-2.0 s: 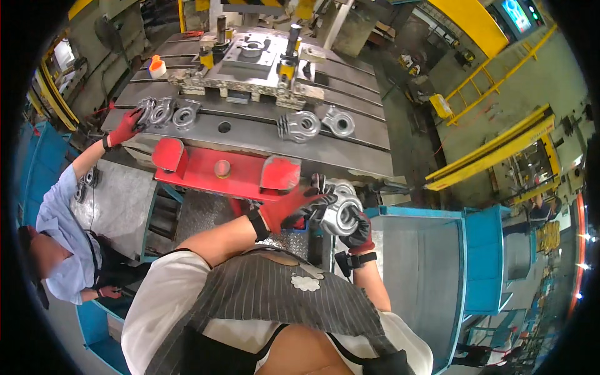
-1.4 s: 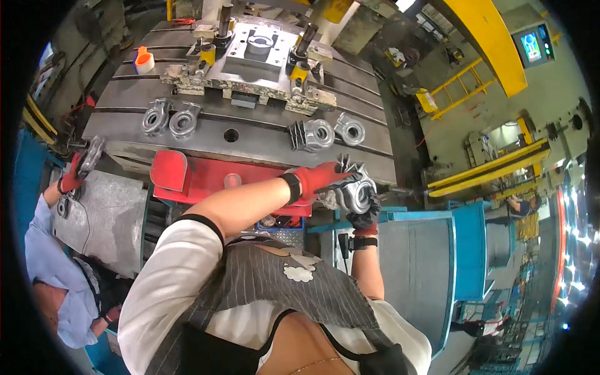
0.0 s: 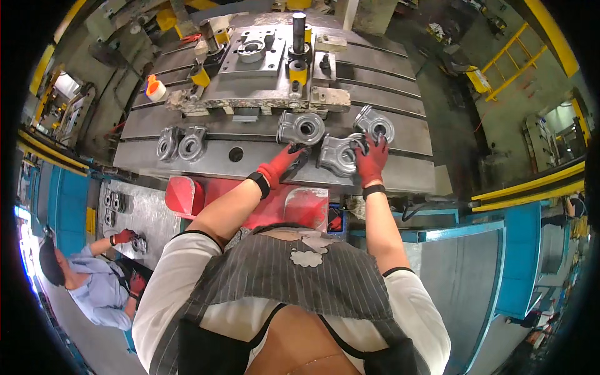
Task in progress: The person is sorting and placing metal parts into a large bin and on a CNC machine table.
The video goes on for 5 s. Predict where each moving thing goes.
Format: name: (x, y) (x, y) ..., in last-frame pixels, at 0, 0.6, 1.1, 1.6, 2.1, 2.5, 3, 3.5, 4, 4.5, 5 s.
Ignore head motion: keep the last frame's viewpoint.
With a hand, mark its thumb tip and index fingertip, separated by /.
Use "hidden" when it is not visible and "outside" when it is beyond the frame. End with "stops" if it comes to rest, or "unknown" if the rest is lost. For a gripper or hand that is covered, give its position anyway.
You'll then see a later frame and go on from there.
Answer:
stamped metal ring bracket: (303, 127) (303, 127) (301, 125) (258, 64) (261, 47) (259, 46) stops
left hand: (301, 154)/(303, 145) (210, 164)/(215, 156) (175, 176)/(174, 166) (175, 182)/(168, 174) (176, 185)/(171, 177) (177, 182)/(171, 173) (165, 186)/(167, 181) (190, 211)/(189, 202) (188, 218)/(187, 201) (191, 207)/(193, 200) (184, 105)/(190, 93)
right hand: (357, 149)/(370, 132) (327, 163)/(340, 128) (308, 147)/(312, 108) (259, 75)/(278, 49) (252, 57)/(277, 41) (252, 58)/(275, 38) (348, 179)/(354, 175) (328, 217)/(331, 208) (325, 225)/(327, 211) (324, 220)/(328, 209) (319, 190)/(313, 192)

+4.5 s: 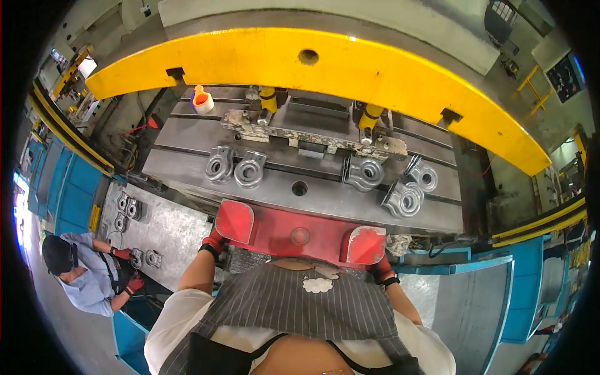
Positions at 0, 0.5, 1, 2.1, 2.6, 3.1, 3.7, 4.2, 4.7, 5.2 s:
stamped metal ring bracket: (322, 84) (322, 84) (327, 84) (185, 160) (182, 165) stops
stamped metal ring bracket: hidden hidden hidden hidden (404, 197) (397, 197) (343, 93) (318, 81) (321, 83) (324, 84)
left hand: (230, 234)/(231, 226) (250, 129)/(256, 118) (336, 98)/(317, 73) (195, 170)/(179, 150) (304, 211)/(305, 187) (271, 204)/(269, 182) (239, 212)/(232, 195) (238, 213)/(231, 197) (239, 213)/(230, 197) (207, 226)/(211, 221)
right hand: (366, 256)/(370, 246) (375, 229)/(369, 231) (362, 228)/(368, 228) (367, 224)/(371, 228) (363, 225)/(371, 222) (397, 218)/(411, 182) (344, 106)/(346, 92) (309, 90)/(333, 75) (314, 93)/(331, 81) (393, 211)/(396, 205)

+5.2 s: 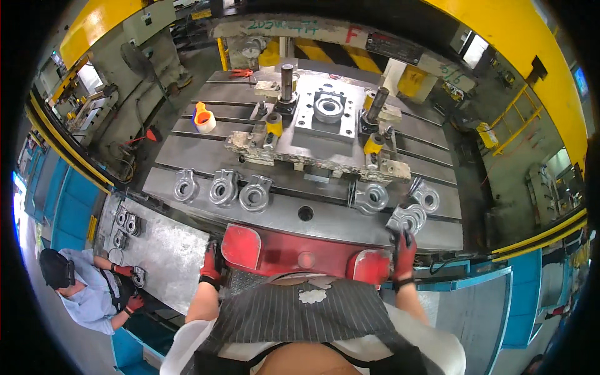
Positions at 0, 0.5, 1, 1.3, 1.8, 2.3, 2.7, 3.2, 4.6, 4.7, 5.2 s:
stamped metal ring bracket: (328, 107) (328, 107) (328, 107) (328, 107) (328, 107) (335, 107) (328, 103) (188, 175) (179, 177) stops
stamped metal ring bracket: (255, 194) (255, 194) (255, 194) (255, 194) (255, 194) (255, 194) (255, 194) (255, 194) (233, 182) (234, 181) (227, 177)
left hand: (212, 246)/(215, 241) (226, 264)/(229, 249) (228, 263)/(230, 249) (229, 253)/(231, 246) (288, 132)/(279, 116) (343, 121)/(326, 95) (333, 120)/(315, 90) (201, 188)/(182, 165) (251, 198)/(244, 171) (248, 197)/(242, 172) (274, 211)/(266, 183)
right hand: (399, 235)/(401, 229) (373, 274)/(370, 265) (369, 276)/(372, 266) (375, 274)/(377, 266) (385, 249)/(378, 253) (376, 255)/(380, 253) (382, 252)/(383, 251) (384, 251)/(386, 246) (381, 251)/(385, 247) (381, 252)/(385, 247) (397, 242)/(408, 228)

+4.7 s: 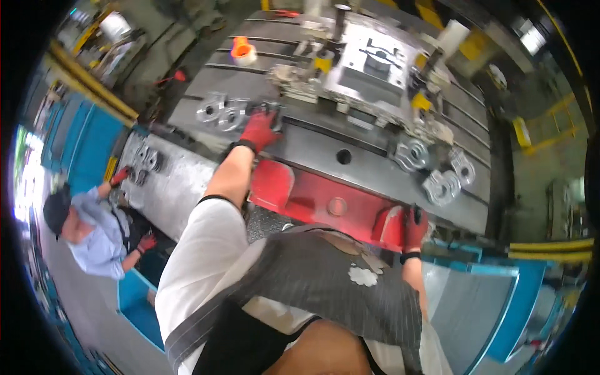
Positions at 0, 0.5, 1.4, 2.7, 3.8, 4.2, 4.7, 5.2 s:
stamped metal ring bracket: (441, 187) (438, 184) (438, 173) (378, 55) stops
left hand: (279, 134)/(275, 108) (305, 152)/(299, 122) unknown
right hand: (411, 210)/(414, 207) (427, 203)/(440, 191) (428, 186)/(451, 161) (374, 75)/(393, 56) (399, 232)/(397, 229) (395, 234)/(396, 227) (416, 228)/(418, 221) (398, 214)/(410, 202)

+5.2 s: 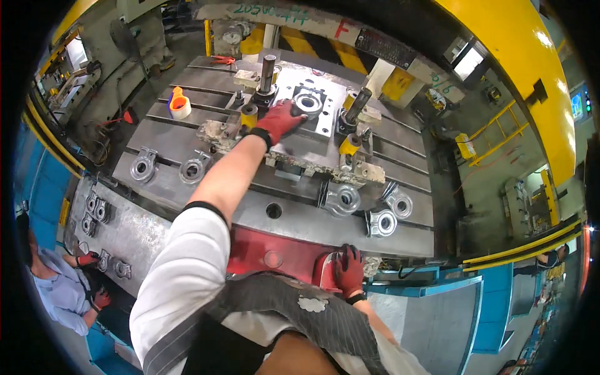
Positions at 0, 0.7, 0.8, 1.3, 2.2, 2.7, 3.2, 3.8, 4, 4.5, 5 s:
stamped metal ring bracket: (307, 101) (308, 89) (284, 93) (201, 156) (159, 173) stops
stamped metal ring bracket: (381, 223) (381, 223) (381, 223) (381, 223) (381, 223) (379, 220) (376, 190) (308, 102) stops
stamped metal ring bracket: (194, 169) (194, 169) (195, 167) (201, 159) (158, 176) hidden hidden hidden hidden hidden hidden
left hand: (302, 119)/(292, 101) (316, 108)/(301, 80) (289, 115)/(280, 83) (209, 174)/(197, 145) (192, 181)/(183, 155) (256, 217)/(252, 184) (258, 220)/(253, 187) (259, 223)/(254, 191) (259, 224)/(254, 191) (260, 218)/(255, 187) (192, 236)/(193, 226)
right hand: (336, 260)/(348, 247) (340, 261)/(349, 247) (340, 261)/(349, 247) (341, 260)/(351, 246) (337, 260)/(349, 246) (379, 239)/(384, 223) (383, 201)/(382, 187) (289, 113)/(310, 99) (290, 117)/(304, 100) (323, 177)/(333, 164) (346, 278)/(345, 269)

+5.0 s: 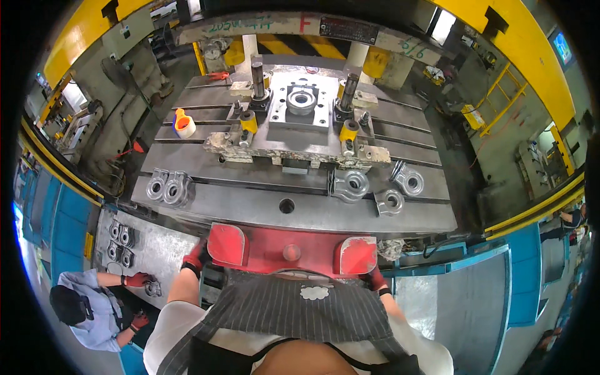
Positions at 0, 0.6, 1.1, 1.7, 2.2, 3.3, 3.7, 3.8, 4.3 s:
stamped metal ring bracket: (301, 99) (301, 99) (301, 99) (301, 99) (304, 97) (203, 193) stops
stamped metal ring bracket: (389, 202) (389, 202) (389, 202) (389, 202) (389, 202) (389, 202) (386, 200) (386, 202) (354, 175)
left hand: (213, 245)/(213, 236) (214, 273)/(213, 259) (216, 269)/(214, 261) (274, 120)/(265, 105) (315, 109)/(297, 85) (226, 205)/(213, 182) (262, 207)/(251, 183) (263, 209)/(252, 184) unknown
right hand: (368, 262)/(366, 255) (361, 262)/(361, 253) (362, 263)/(365, 253) (356, 242)/(370, 227) (354, 245)/(370, 228) (355, 242)/(368, 227) (389, 218)/(393, 202) (387, 219)/(390, 203) (363, 184)/(362, 169)

